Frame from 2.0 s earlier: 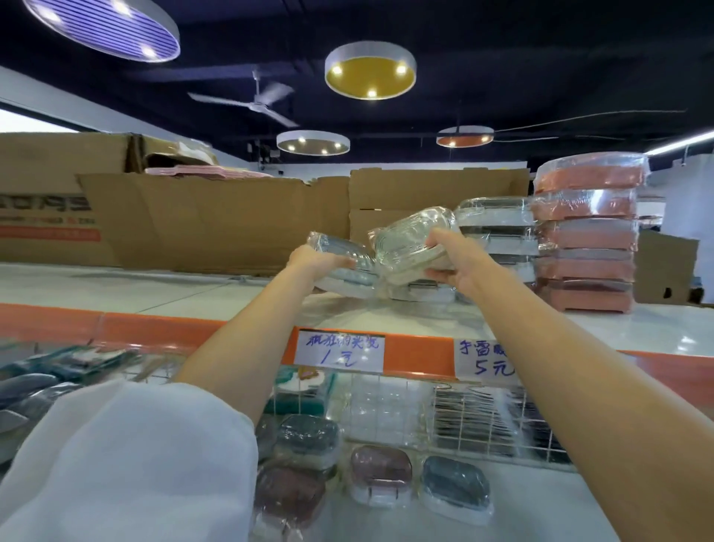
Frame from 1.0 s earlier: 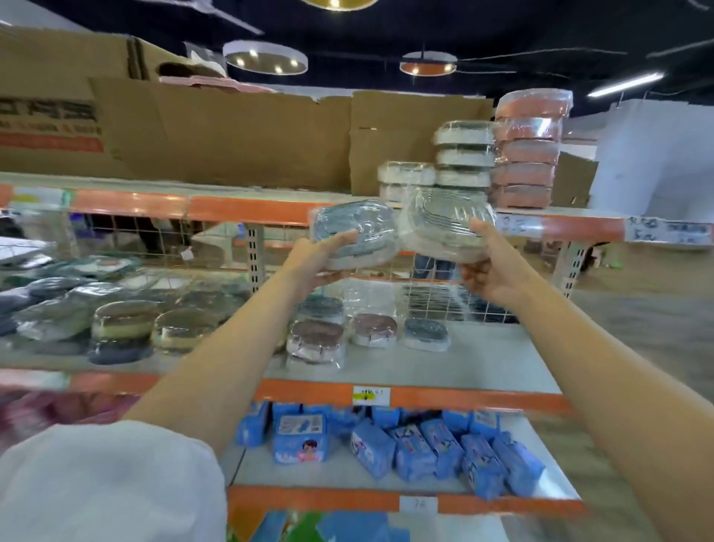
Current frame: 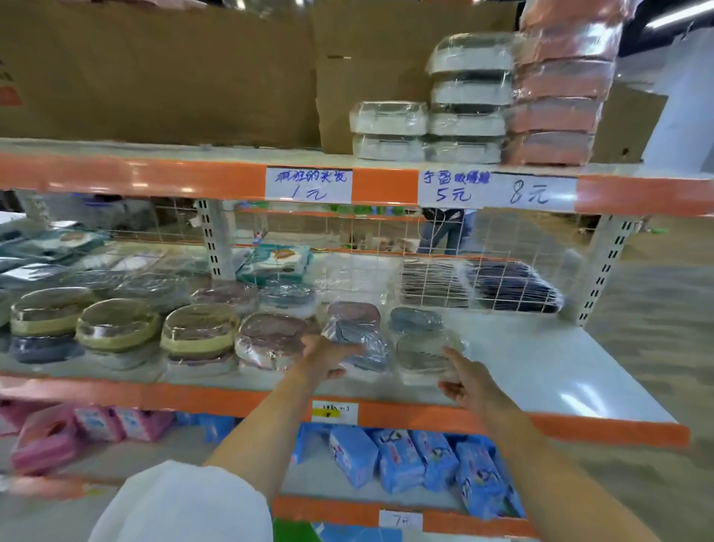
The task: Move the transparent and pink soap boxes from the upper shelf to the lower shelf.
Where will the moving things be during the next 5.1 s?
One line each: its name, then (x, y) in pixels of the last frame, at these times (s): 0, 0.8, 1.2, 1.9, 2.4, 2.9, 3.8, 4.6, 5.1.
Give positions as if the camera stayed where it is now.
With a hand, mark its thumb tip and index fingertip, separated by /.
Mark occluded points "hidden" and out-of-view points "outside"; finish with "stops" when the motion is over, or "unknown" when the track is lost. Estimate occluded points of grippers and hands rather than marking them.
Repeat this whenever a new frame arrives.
transparent soap box with white base: (473, 54) (473, 54) (473, 54) (473, 54) (473, 54) (473, 54) (481, 51) (491, 48) (487, 47)
pink soap box: (575, 10) (575, 10) (575, 10) (575, 10) (575, 10) (575, 10) (575, 10) outside outside
left hand: (369, 344)/(321, 338) (354, 349)/(340, 330) (349, 359)/(347, 344) (364, 205)/(345, 199) (371, 107)/(351, 118) (403, 70)/(377, 82) (478, 19)/(435, 56) (485, 18)/(448, 47) (477, 24)/(445, 55)
right hand: (438, 349)/(441, 364) (433, 352)/(452, 344) (396, 376)/(415, 360) (371, 233)/(411, 228) (478, 102)/(503, 124) (523, 46)/(537, 67) outside outside/(606, 18) (627, 14)/(614, 33)

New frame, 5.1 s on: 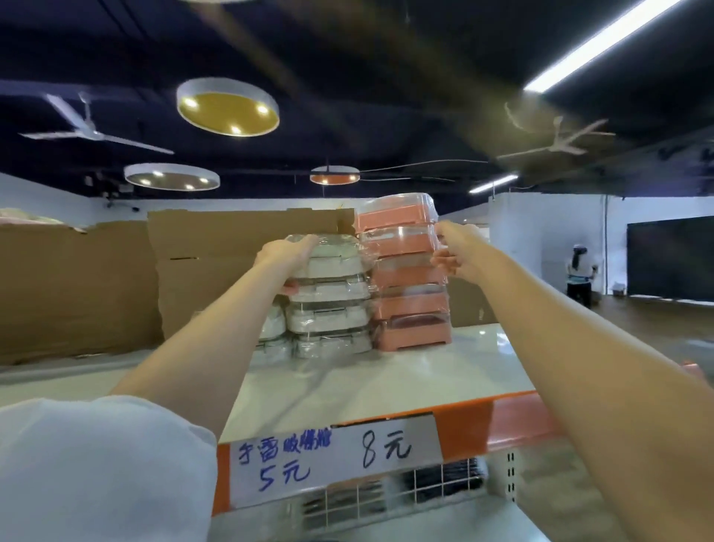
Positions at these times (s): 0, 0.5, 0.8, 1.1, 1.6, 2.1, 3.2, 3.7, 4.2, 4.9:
transparent soap box with white base: (328, 256) (318, 238) (326, 255) (330, 254) (325, 278) (293, 324) outside outside outside outside
pink soap box: (396, 212) (394, 211) (393, 215) (398, 208) (398, 245) (411, 286) outside outside outside outside
left hand: (315, 236)/(295, 257) (284, 212)/(289, 231) (303, 230)/(295, 246) (308, 236)/(301, 246) (298, 265)/(295, 273) (282, 306)/(263, 314) outside outside (413, 541)/outside outside
right hand: (435, 230)/(431, 242) (421, 177)/(417, 213) (411, 205)/(412, 222) (415, 204)/(415, 207) (424, 241)/(417, 248) (444, 279)/(434, 280) outside outside (511, 520)/(510, 534) outside/(525, 540)

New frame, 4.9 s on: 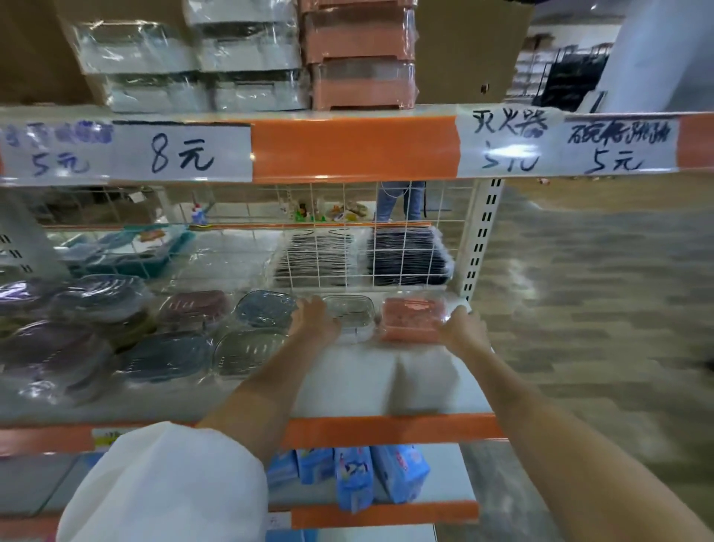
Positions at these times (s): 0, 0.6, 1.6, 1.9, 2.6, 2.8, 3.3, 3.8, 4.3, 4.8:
transparent soap box with white base: (241, 9) (241, 9) (241, 9) (241, 9) (241, 9) outside outside outside outside outside
left hand: (334, 319)/(317, 304) (263, 401)/(266, 372) (135, 25)/(126, 29) outside outside/(205, 2) outside outside outside outside outside
right hand: (432, 320)/(451, 319) (298, 412)/(325, 389) (217, 7)/(261, 15) outside outside outside outside outside outside/(168, 20) (91, 254)/(110, 298)

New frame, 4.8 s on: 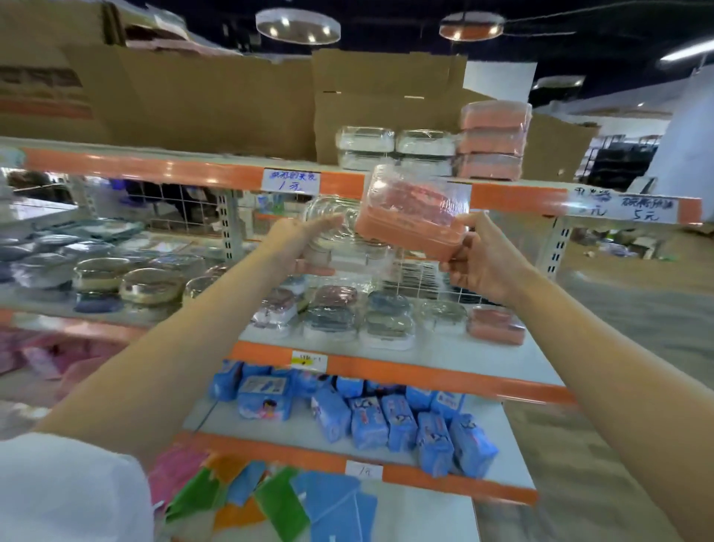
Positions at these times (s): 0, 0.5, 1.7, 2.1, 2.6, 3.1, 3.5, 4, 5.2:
transparent soap box with white base: (346, 237) (382, 314) (456, 335) stops
pink soap box: (413, 212) (458, 308) (509, 346) (514, 344) stops
transparent soap box with white base: (365, 140) (365, 140) (365, 140) (365, 140) (365, 140) (365, 140) (365, 140) (368, 140) (356, 117)
transparent soap box with white base: (425, 143) (425, 143) (425, 143) (425, 143) (425, 143) (425, 143) (425, 143) (425, 142) (415, 130)
left hand: (348, 216)/(330, 233) (389, 301)/(351, 303) (445, 326)/(435, 322) (433, 333)/(434, 331) (404, 220)/(392, 217) (411, 138)/(396, 139) (379, 137)/(363, 140) (365, 116)/(340, 123) (359, 109)/(346, 115)
right hand: (449, 220)/(435, 239) (486, 307)/(482, 324) (537, 339)/(539, 336) (465, 347)/(469, 341) (411, 247)/(418, 247) (464, 142)/(472, 155) (462, 134)/(468, 148) (440, 115)/(457, 134) (429, 121)/(433, 125)

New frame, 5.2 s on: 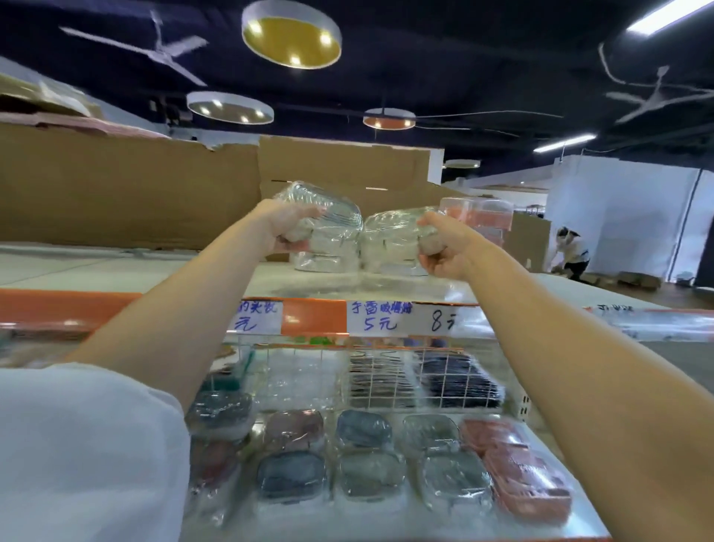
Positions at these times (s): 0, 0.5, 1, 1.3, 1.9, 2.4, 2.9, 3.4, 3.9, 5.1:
transparent soap box with white base: (322, 219) (309, 294) (319, 425) (297, 473) (300, 415) stops
transparent soap box with white base: (399, 237) (432, 287) (449, 418) (428, 460) (368, 413) stops
transparent soap box with white base: (324, 260) (324, 260) (324, 260) (324, 260) (324, 260) (324, 260) (324, 260) (324, 260) (324, 260) (304, 259)
transparent soap box with white base: (396, 266) (396, 266) (396, 266) (396, 266) (396, 266) (396, 266) (396, 266) (396, 266) (396, 266) (371, 261)
left hand: (328, 211)/(310, 216) (310, 303)/(315, 313) (318, 458)/(300, 455) (306, 469)/(285, 472) (299, 406)/(266, 416) (295, 414)/(275, 401) (345, 502)/(341, 495) (432, 354)/(408, 343) (357, 247)/(334, 248) (308, 240)/(269, 251)
right hand: (414, 226)/(422, 232) (455, 301)/(454, 310) (483, 455)/(499, 457) (450, 458)/(459, 470) (380, 408)/(383, 423) (382, 417)/(401, 413) (390, 503)/(392, 476) (451, 367)/(453, 362) (428, 262)/(440, 272) (384, 243)/(402, 265)

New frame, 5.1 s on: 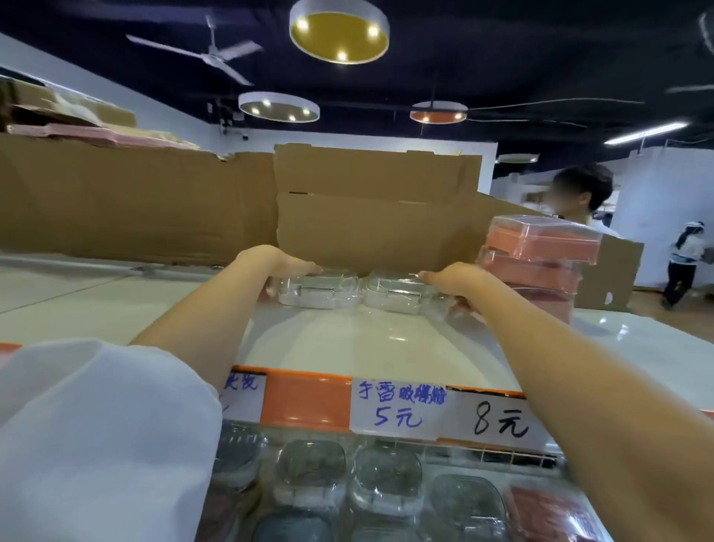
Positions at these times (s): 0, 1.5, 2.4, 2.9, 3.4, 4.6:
transparent soap box with white base: (319, 289) outside (293, 537) (297, 522) (299, 540) outside
transparent soap box with white base: (400, 293) (507, 512) outside outside outside outside
left hand: (324, 268)/(281, 276) outside/(248, 537) (300, 526)/(278, 521) (305, 507)/(252, 521) outside/(255, 502) (585, 339)/(532, 347)
right hand: (418, 273)/(440, 300) outside/(541, 529) (425, 527)/outside (419, 529)/(436, 533) outside/(446, 539) outside

